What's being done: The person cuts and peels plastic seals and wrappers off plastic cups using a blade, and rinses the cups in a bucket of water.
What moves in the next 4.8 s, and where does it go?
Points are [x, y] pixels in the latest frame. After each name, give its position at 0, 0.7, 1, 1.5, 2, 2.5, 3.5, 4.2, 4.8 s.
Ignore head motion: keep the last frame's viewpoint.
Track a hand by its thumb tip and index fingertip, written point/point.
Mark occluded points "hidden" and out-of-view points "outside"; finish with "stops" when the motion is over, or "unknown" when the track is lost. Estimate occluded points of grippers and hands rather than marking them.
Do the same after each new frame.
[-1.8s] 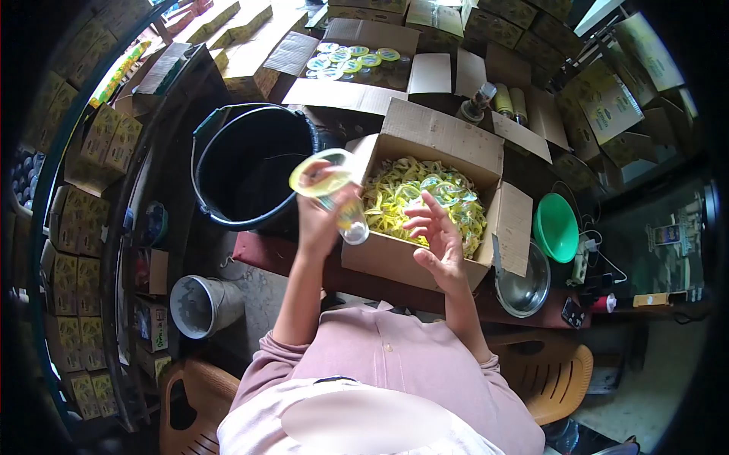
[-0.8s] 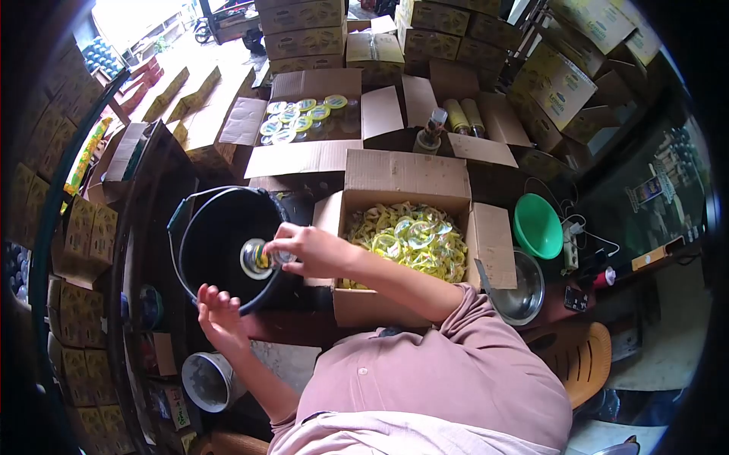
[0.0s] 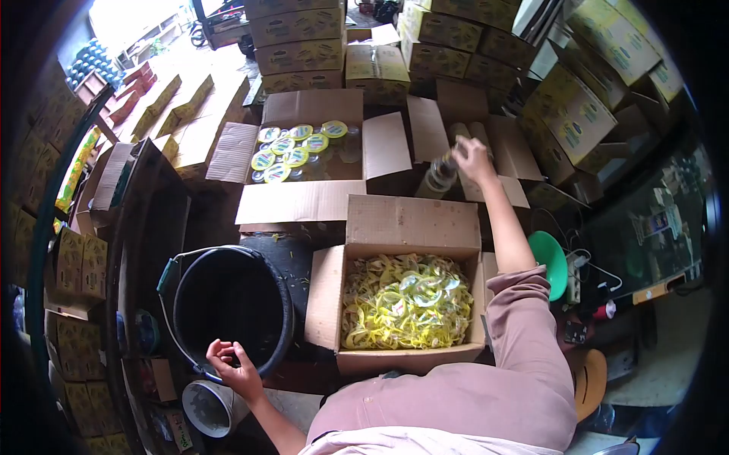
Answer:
plastic cup with yellow lemon seal: [316, 166] [316, 166] [316, 166] [319, 165] [320, 169] [321, 384] [217, 329] [223, 336] [222, 338]
flat metal blade: [487, 329] [487, 329] [487, 329] [487, 329] [487, 329] [487, 329] [504, 330] [224, 340] [217, 342]
left hand: [234, 345]/[221, 341] [236, 344]/[228, 342] [235, 342]/[226, 342] [233, 339]/[224, 339] [234, 352]/[224, 350] [313, 381]/[319, 349] [236, 331]/[213, 315] [245, 341]/[213, 319] [244, 345]/[214, 320]
right hand: [454, 153]/[456, 140] [368, 151]/[368, 133] [314, 170]/[324, 159] [314, 165]/[324, 156] [336, 186]/[336, 160] [374, 389]/[365, 384] [498, 338]/[501, 333] [251, 342]/[223, 342] [244, 345]/[216, 348]

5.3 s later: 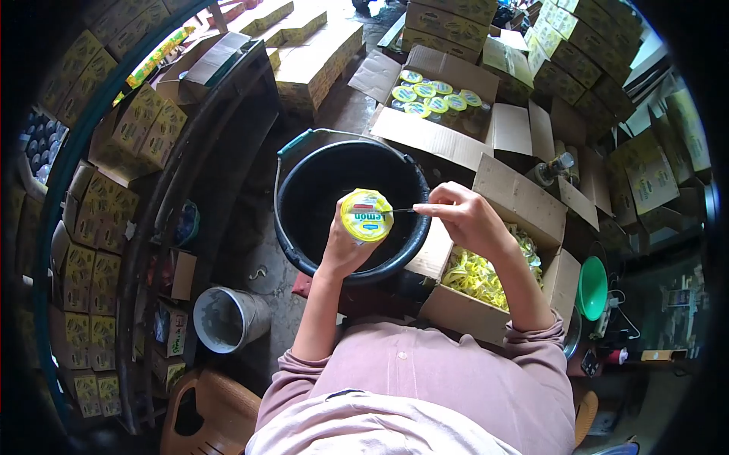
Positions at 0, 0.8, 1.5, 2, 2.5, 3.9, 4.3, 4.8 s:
plastic cup with yellow lemon seal: [366, 216] [360, 209] [362, 210] [365, 211] [348, 221] [317, 204] [323, 203] [327, 224]
flat metal blade: [402, 210] [371, 203] [370, 204] [373, 209] [423, 220] hidden [411, 220] [429, 236]
left hand: [389, 230]/[363, 195] [377, 223]/[344, 194] [378, 223]/[346, 192] [377, 225]/[350, 194] [365, 229]/[357, 196] [322, 215]/[334, 186] [332, 209]/[342, 184] [342, 238]/[333, 212]
right hand: [442, 215]/[418, 210] [397, 228]/[384, 210] [399, 230]/[386, 214] [400, 228]/[385, 216] [438, 235]/[433, 219] [388, 217]/[383, 213] [434, 220]/[427, 205] [435, 250]/[435, 236]

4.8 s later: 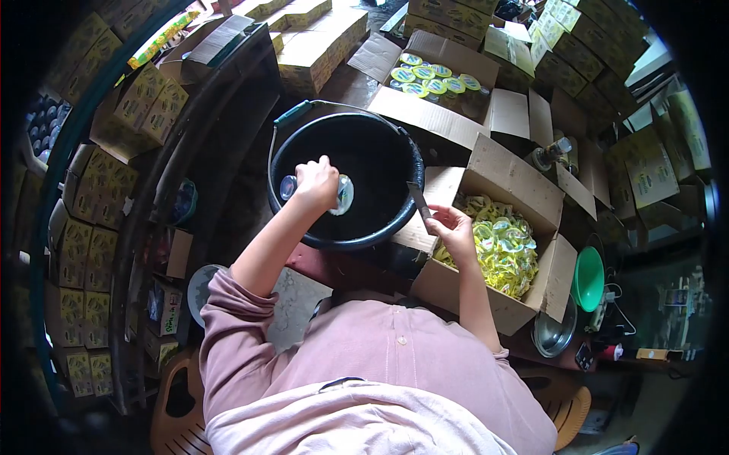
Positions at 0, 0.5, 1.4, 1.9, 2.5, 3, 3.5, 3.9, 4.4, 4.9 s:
plastic cup with yellow lemon seal: [319, 191] [319, 210] [333, 189] [333, 218] [365, 181] [521, 251] [552, 256] [547, 261] [542, 262] [544, 267]
flat metal blade: [419, 201] [438, 204] [452, 206] [457, 213] [498, 265] [551, 259] [569, 253] [563, 257] [563, 259] [570, 258]
left hand: [333, 206]/[325, 180] [338, 225]/[315, 202] [346, 208]/[326, 182] [342, 235]/[320, 215] [377, 185]/[351, 173] [525, 278]/[521, 236] [544, 279]/[551, 238] [543, 281]/[547, 243] [540, 290]/[546, 252] [539, 299]/[549, 270]
right hand: [427, 220]/[427, 207] [438, 221]/[438, 209] [450, 216]/[453, 204] [454, 224]/[458, 212] [496, 275]/[499, 266] [545, 270]/[550, 264] [580, 265]/[582, 257] [572, 270]/[577, 261] [568, 267]/[575, 258] [569, 256]/[581, 250]

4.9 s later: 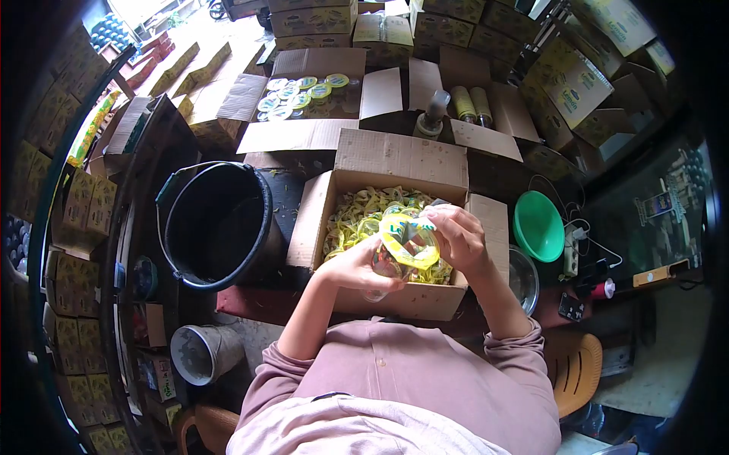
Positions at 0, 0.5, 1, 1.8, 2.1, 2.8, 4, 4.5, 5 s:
plastic cup with yellow lemon seal: [398, 249] [396, 241] [394, 238] [400, 233] [403, 223] [402, 251] [393, 257] stops
flat metal blade: [421, 227] [419, 221] [410, 222] [420, 214] [424, 211] [413, 229] [412, 232] [410, 229] [420, 222]
left hand: [398, 288]/[413, 248] [394, 268]/[403, 209] [406, 266]/[401, 230] [401, 257]/[406, 208] [414, 246]/[397, 209] [407, 281]/[420, 260] [378, 275]/[412, 273] [370, 266]/[411, 274] [367, 258]/[403, 271]
right hand: [427, 225]/[427, 213] [429, 215]/[430, 197] [426, 224]/[419, 200] [433, 212]/[431, 189] [436, 211]/[430, 186] [430, 224]/[426, 202] [421, 232]/[419, 213] [413, 236]/[416, 214] [407, 230]/[413, 210]

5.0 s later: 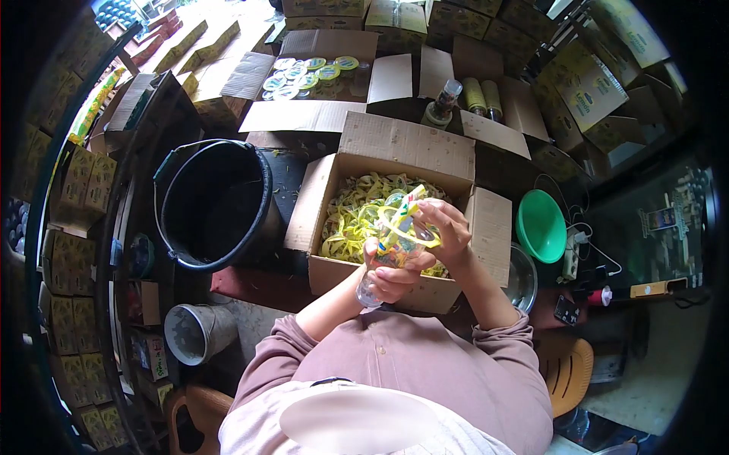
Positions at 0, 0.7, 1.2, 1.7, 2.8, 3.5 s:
plastic cup with yellow lemon seal: [394, 246] [391, 227] [371, 200] [378, 200] [389, 202] [390, 205]
flat metal blade: [424, 212] [434, 206] [452, 193] [434, 206] [435, 187] [437, 197]
left hand: [368, 247]/[404, 264] [395, 269]/[408, 225] [396, 219]/[356, 179] [398, 231]/[373, 180] [395, 232]/[369, 179] [398, 236]/[381, 185]
right hand: [410, 221]/[419, 201] [450, 225]/[438, 197] [443, 213]/[453, 198] [419, 226]/[435, 211] [426, 208]/[437, 188] [427, 218]/[438, 200]

